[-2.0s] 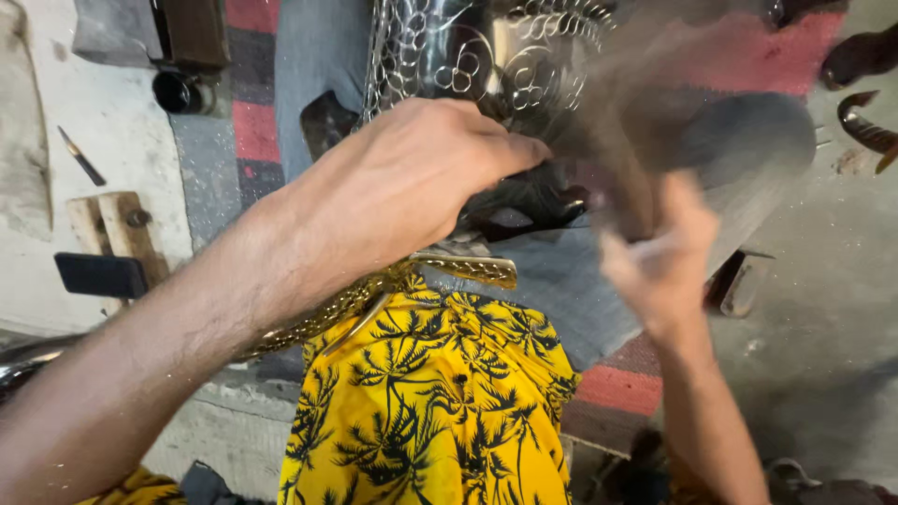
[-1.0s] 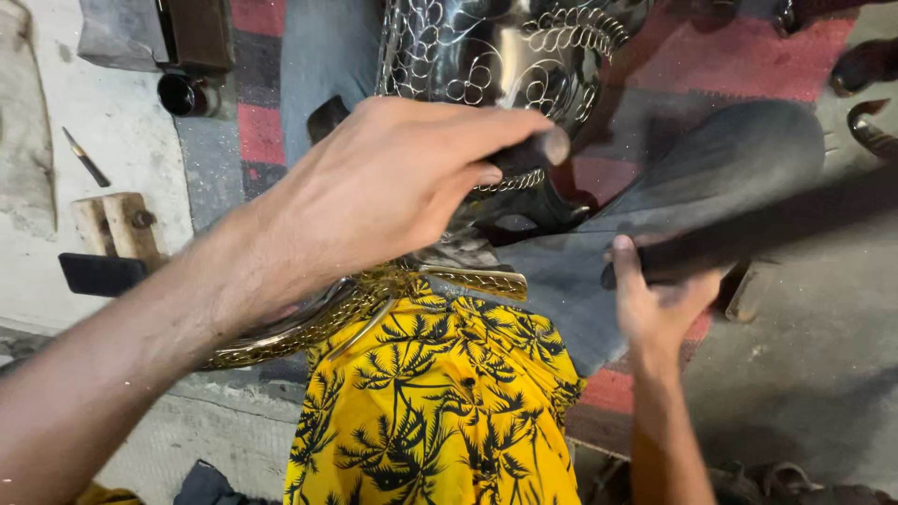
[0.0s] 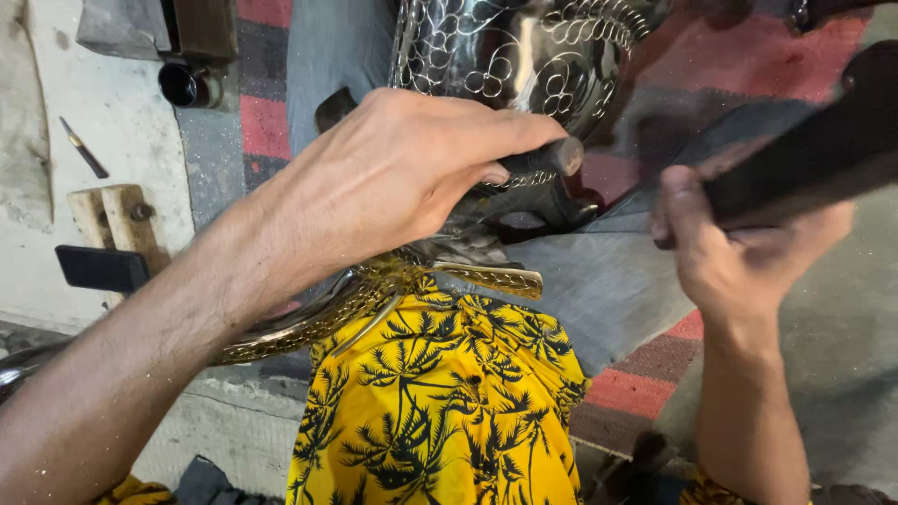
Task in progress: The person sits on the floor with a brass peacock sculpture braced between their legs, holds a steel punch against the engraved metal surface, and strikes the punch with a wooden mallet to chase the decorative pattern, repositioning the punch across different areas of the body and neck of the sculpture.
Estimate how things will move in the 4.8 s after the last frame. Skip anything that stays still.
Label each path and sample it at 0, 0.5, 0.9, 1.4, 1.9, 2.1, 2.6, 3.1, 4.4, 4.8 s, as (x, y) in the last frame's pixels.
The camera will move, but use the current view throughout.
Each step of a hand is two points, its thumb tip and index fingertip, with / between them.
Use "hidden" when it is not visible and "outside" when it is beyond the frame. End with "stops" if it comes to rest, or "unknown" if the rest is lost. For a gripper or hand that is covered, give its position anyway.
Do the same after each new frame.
wooden mallet: (800, 161) (656, 80) (502, 130) (486, 170) (547, 121) (735, 85) (792, 180) (580, 165) (694, 164) (612, 170)
steel punch: (540, 159) (518, 151) (476, 155) (427, 159) (382, 162) (391, 114) (500, 168) hidden (521, 190) (516, 187)
left hand: (500, 183)/(556, 125) (492, 178)/(518, 123) (473, 190)/(477, 151) (432, 193)/(445, 157) (427, 161)/(415, 133) (430, 138)/(435, 79) (468, 193)/(509, 139) (465, 202)/(502, 157) (473, 192)/(536, 164) (469, 190)/(536, 164)
right hand: (679, 173)/(715, 174) (663, 172)/(704, 149) (666, 167)/(704, 138) (692, 156)/(710, 112) (710, 195)/(744, 148) (689, 209)/(745, 193) (638, 237)/(667, 225) (627, 226)/(670, 210) (608, 241)/(634, 231) (601, 222)/(619, 231)

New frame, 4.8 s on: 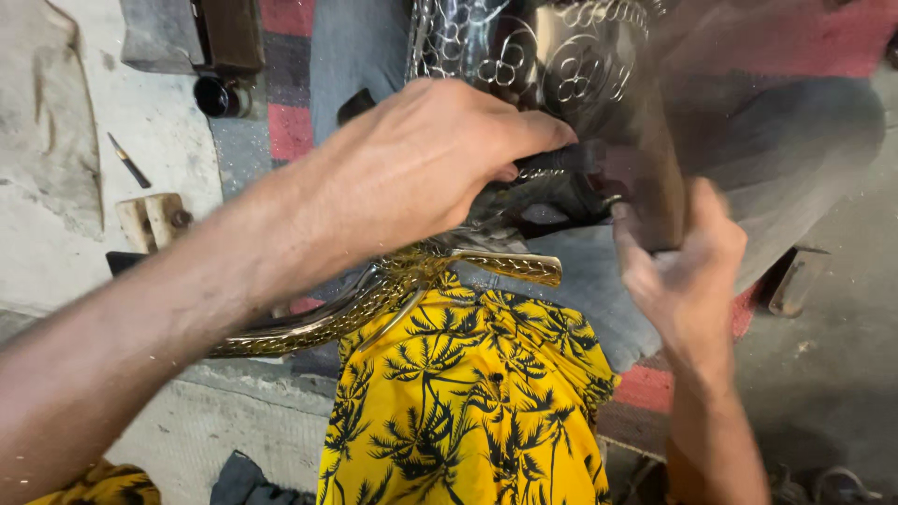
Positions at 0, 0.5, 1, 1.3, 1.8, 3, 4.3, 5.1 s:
wooden mallet: (648, 147) (592, 96) (850, 99) (743, 138) (764, 192) (738, 85) (612, 186) (775, 243)
steel punch: (550, 160) (508, 146) (510, 138) (544, 158) (546, 179) (517, 132) (535, 171) (545, 175)
left hand: (502, 165)/(570, 135) (488, 173)/(498, 122) (492, 170)/(517, 111) (497, 178)/(554, 135) (489, 178)/(567, 161) (479, 164)/(511, 105) (460, 164)/(555, 140) (493, 171)/(569, 151)
right hand: (637, 202)/(656, 211) (680, 166)/(722, 154) (701, 164)/(735, 155) (642, 195)/(668, 201) (601, 238)/(618, 245) (652, 175)/(691, 181) (593, 234)/(603, 248) (620, 228)/(635, 231)

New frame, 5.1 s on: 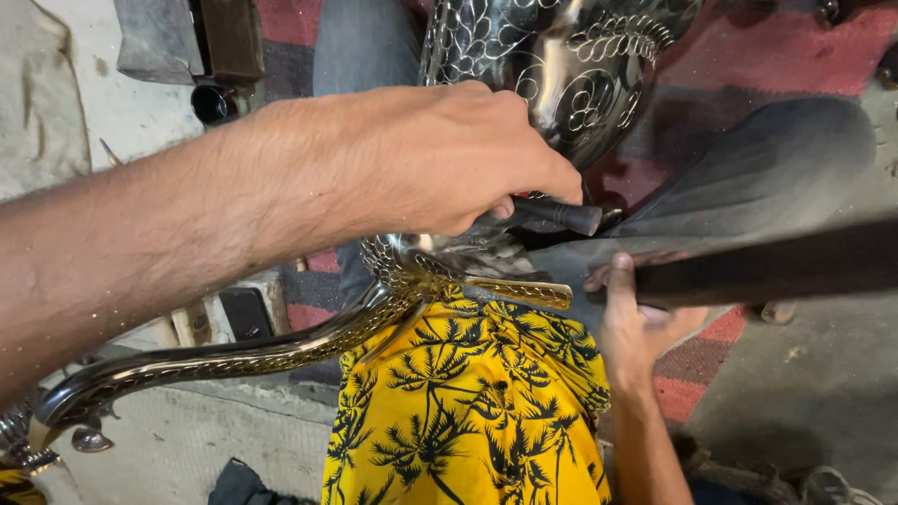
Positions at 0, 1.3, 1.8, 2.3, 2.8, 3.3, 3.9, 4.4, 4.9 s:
wooden mallet: (765, 271) (797, 46) (491, 132) (634, 80) (837, 103) (699, 179) (761, 202) (740, 255) (651, 192)
steel punch: (550, 215) (466, 150) (472, 141) (478, 132) (504, 149) (532, 199) (552, 195) (555, 207) (539, 197)
left hand: (500, 210)/(572, 193) (463, 187)/(458, 125) (454, 193)/(444, 155) (462, 181)/(468, 110) (475, 188)/(502, 123) (485, 205)/(540, 173) (498, 191)/(577, 173) (502, 205)/(568, 192) (458, 187)/(541, 176)
right hand: (618, 251)/(632, 255) (678, 100)/(700, 98) (634, 159)/(682, 102) (639, 187)/(678, 153) (700, 181)/(732, 172) (614, 229)/(632, 228) (604, 251)/(618, 254) (600, 245)/(624, 244) (597, 237)/(627, 239)

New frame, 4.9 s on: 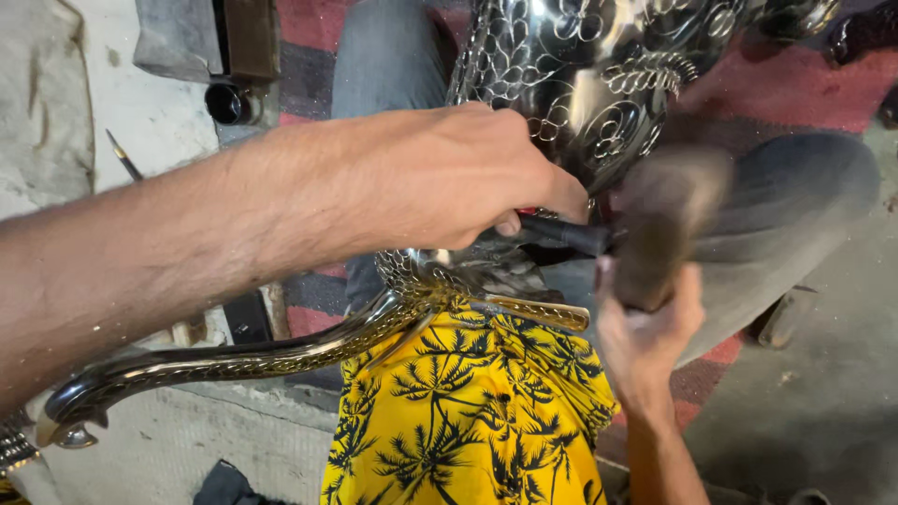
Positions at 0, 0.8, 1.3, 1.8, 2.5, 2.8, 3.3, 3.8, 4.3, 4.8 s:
wooden mallet: (662, 224) (706, 145) (523, 139) (414, 132) (776, 259) (759, 293) (674, 306) (773, 323) (714, 327) (768, 290)
steel punch: (561, 233) (549, 181) hidden hidden (555, 213) (552, 215) (539, 235) (558, 217) (544, 240) (541, 210)
left hand: (481, 218)/(563, 212) (506, 214)/(545, 159) (471, 205)/(460, 154) (453, 209)/(439, 184) (495, 205)/(569, 194) (479, 202)/(539, 200) (493, 217)/(520, 234) (489, 207)/(567, 213) (483, 215)/(560, 238) (476, 192)/(532, 200)
right hand: (607, 265)/(637, 268) (663, 209)/(693, 208) (657, 164)/(669, 150) (651, 171)/(667, 118) (644, 277)/(661, 281) (630, 269)/(651, 271) (608, 269)/(639, 276) (622, 267)/(659, 270) (628, 251)/(667, 269) (637, 241)/(654, 262)

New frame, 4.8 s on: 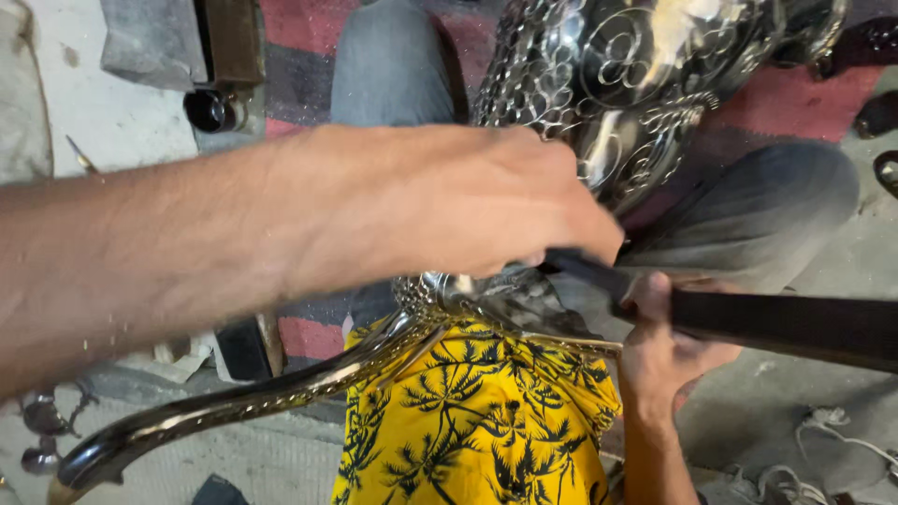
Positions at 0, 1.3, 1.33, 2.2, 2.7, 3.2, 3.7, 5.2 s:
wooden mallet: (779, 323) (831, 120) (839, 123) (598, 75) (801, 225) (715, 271) (790, 251) (761, 131)
steel punch: (584, 269) (560, 183) (558, 183) (482, 176) (599, 216) (588, 246) (574, 228) (527, 175)
left hand: (518, 250)/(573, 258) (531, 225)/(555, 161) (532, 223)/(553, 160) (500, 222)/(473, 168) (547, 243)/(610, 203) (523, 232)/(604, 223) (525, 243)/(581, 203) (516, 219)/(529, 148)
right hand: (653, 271)/(669, 291) (721, 213)/(762, 169) (726, 214)/(762, 161) (715, 170)/(764, 105) (681, 261)/(716, 251) (656, 274)/(687, 273) (681, 257)/(706, 256) (710, 226)/(734, 195)

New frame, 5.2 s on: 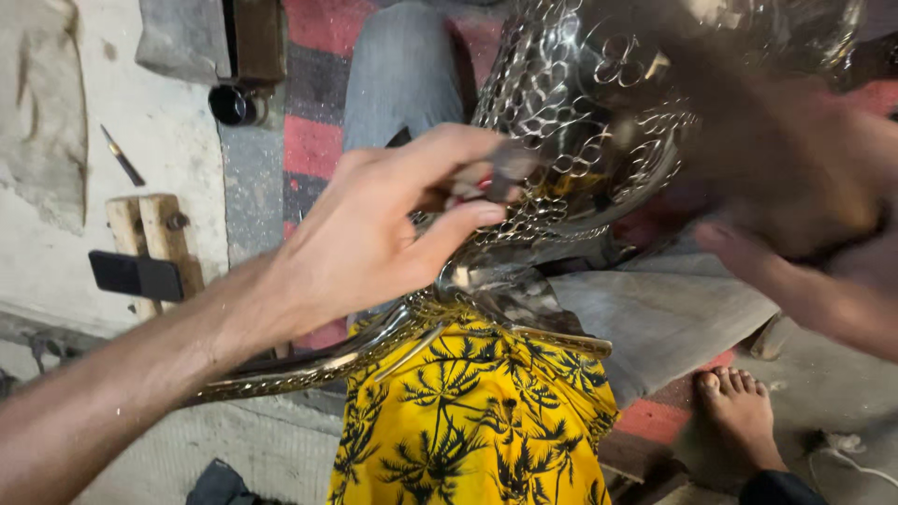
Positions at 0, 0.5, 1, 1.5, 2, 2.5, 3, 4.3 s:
wooden mallet: (758, 133) (835, 179) (744, 197) (764, 304) (772, 261) (797, 249) (782, 161) (549, 176)
steel punch: (505, 171) (550, 200) (564, 232) (566, 278) (569, 234) (563, 233) (541, 223) (467, 225)
left hand: (494, 216)/(507, 144) (514, 236)/(555, 181) (517, 247)/(575, 206) (498, 262)/(565, 272) (524, 254)/(587, 224) (514, 252)/(565, 215) (506, 254)/(528, 207) (479, 251)/(475, 220)
right hand: (704, 232)/(729, 200) (728, 234)/(742, 244) (655, 261)/(695, 252) (627, 279)/(646, 273) (647, 275)/(663, 283) (699, 254)/(727, 247) (674, 243)/(707, 213) (685, 238)/(716, 181)

